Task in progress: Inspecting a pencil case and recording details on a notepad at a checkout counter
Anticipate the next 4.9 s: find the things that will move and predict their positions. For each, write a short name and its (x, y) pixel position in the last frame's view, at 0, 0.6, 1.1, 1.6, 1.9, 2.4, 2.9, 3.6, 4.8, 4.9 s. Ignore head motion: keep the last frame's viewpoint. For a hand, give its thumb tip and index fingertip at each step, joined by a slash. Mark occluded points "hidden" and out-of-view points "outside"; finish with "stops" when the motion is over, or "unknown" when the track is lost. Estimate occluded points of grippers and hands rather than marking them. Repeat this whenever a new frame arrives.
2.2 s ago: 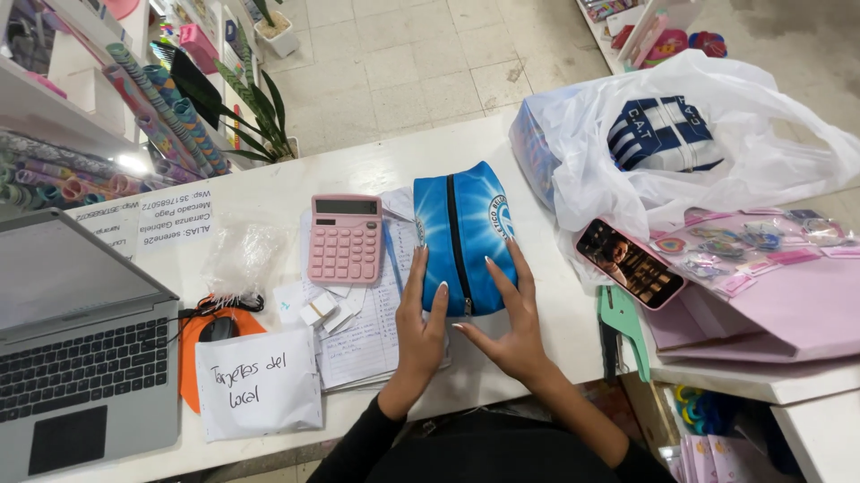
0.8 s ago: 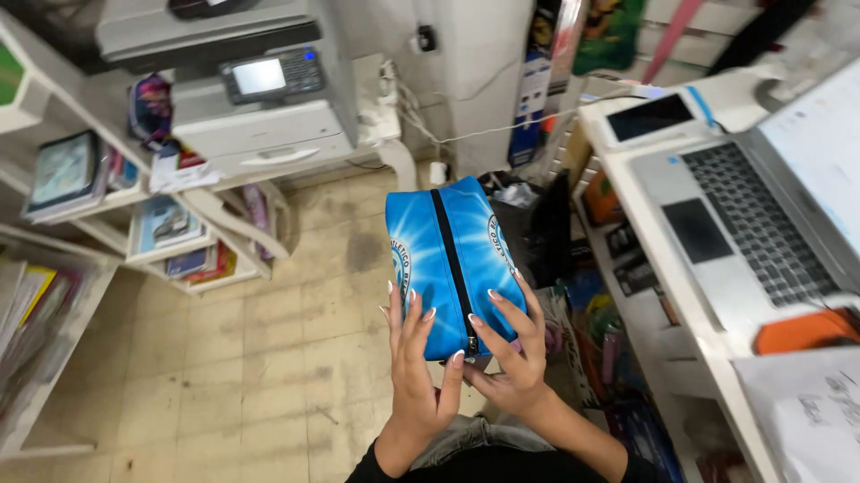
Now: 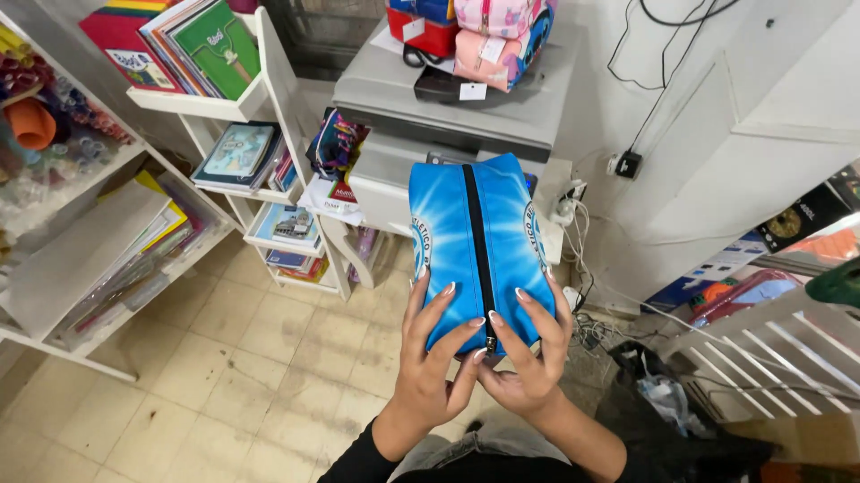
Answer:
light blue pencil case with black zipper: (477, 252) outside outside outside outside outside outside outside outside outside
left hand: (476, 350)/(477, 322) outside outside outside outside outside (505, 25)/outside outside outside outside
right hand: (477, 348)/(493, 318) outside outside outside outside outside (505, 22)/outside outside outside outside

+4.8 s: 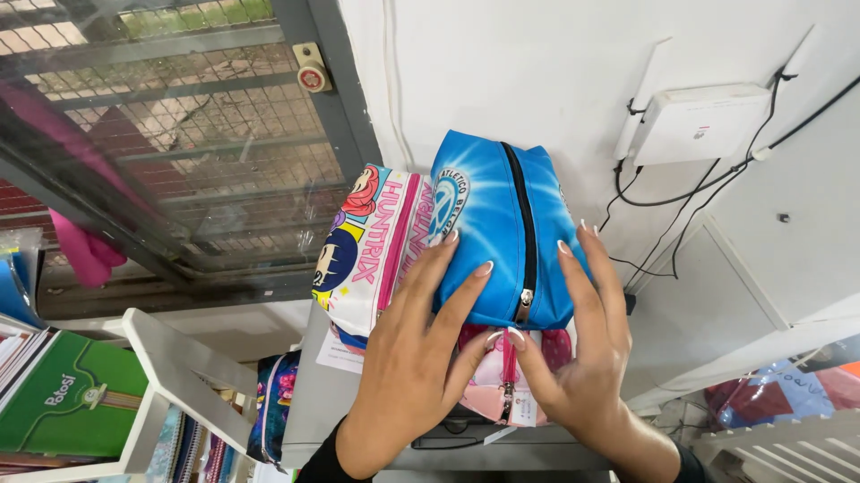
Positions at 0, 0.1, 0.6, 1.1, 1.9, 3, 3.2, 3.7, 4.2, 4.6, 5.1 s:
left hand: (496, 331)/(485, 268) (496, 334)/(486, 268) (538, 410)/(560, 369) outside unknown
right hand: (525, 325)/(563, 251) (525, 323)/(568, 252) (553, 406)/(580, 341) outside unknown

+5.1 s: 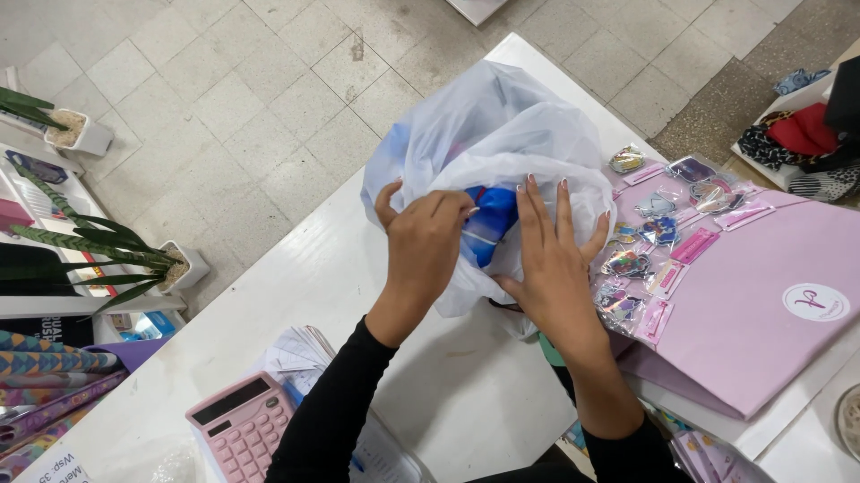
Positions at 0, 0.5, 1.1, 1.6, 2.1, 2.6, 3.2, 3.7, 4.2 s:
royal blue cartoon pencil case with pink zipper: (489, 221) (494, 231) (494, 245) (504, 252) (505, 265) (458, 380) outside outside outside
white plastic bag: (490, 174) (502, 176) (499, 176) (504, 171) (511, 186) stops
left hand: (470, 203)/(468, 205) (473, 218)/(477, 214) (461, 279)/(434, 278) (482, 302)/(482, 259) (475, 292)/(489, 230) (425, 429)/(385, 373) outside outside outside
right hand: (499, 282)/(520, 192) (494, 268)/(484, 207) (521, 269)/(519, 217) (519, 282)/(525, 224) (488, 301)/(535, 239) (458, 420)/(532, 327) outside outside outside

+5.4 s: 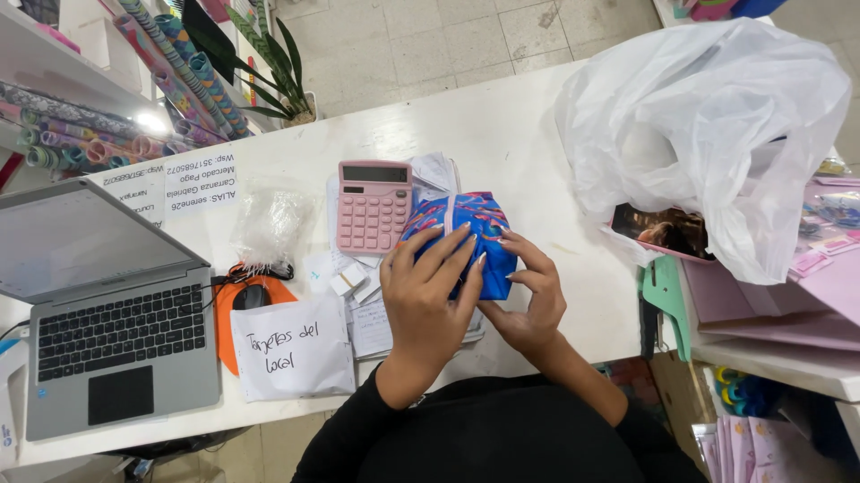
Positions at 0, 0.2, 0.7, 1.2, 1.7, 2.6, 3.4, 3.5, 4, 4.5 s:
royal blue cartoon pencil case with pink zipper: (461, 241) (468, 241) (479, 223) (506, 200) (483, 207) (489, 204) (495, 215) (495, 215) (489, 218) (490, 221)
left hand: (479, 258)/(477, 242) (484, 263)/(481, 236) (495, 245)/(487, 237) (518, 255)/(516, 262) (545, 298)/(548, 298) (431, 228)/(424, 206) (425, 219)/(423, 194) (431, 201)/(421, 173) (478, 203)/(447, 167) (473, 168)/(462, 149)
right hand: (463, 287)/(507, 278) (474, 286)/(505, 286) (501, 274)/(515, 279) (522, 274)/(538, 277) (506, 293)/(561, 256) (509, 247)/(552, 202) (559, 218)/(544, 188) (557, 206)/(543, 175) (497, 227)/(521, 170) (470, 267)/(480, 195)

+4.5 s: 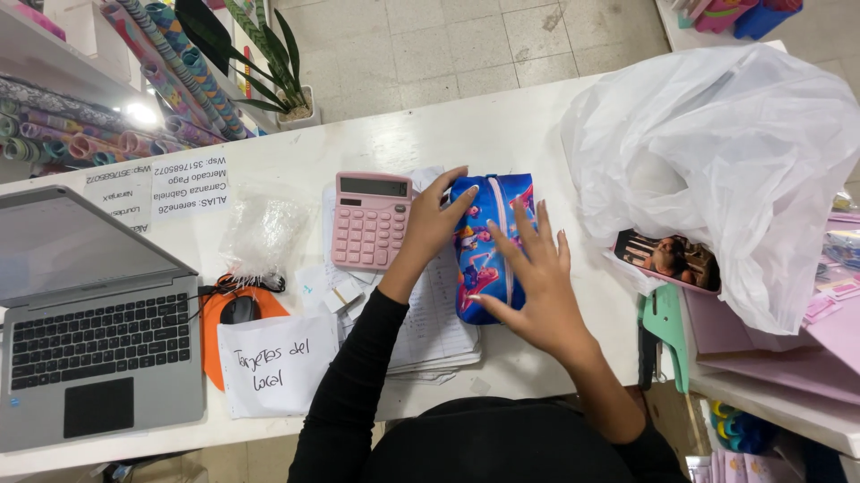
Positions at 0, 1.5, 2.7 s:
royal blue cartoon pencil case with pink zipper: (493, 247) (499, 247) (518, 235)
left hand: (477, 191)/(467, 169) (461, 214)/(443, 176) (493, 220)/(473, 178)
right hand: (471, 298)/(485, 225) (515, 256)/(526, 194) (548, 234)/(564, 186)

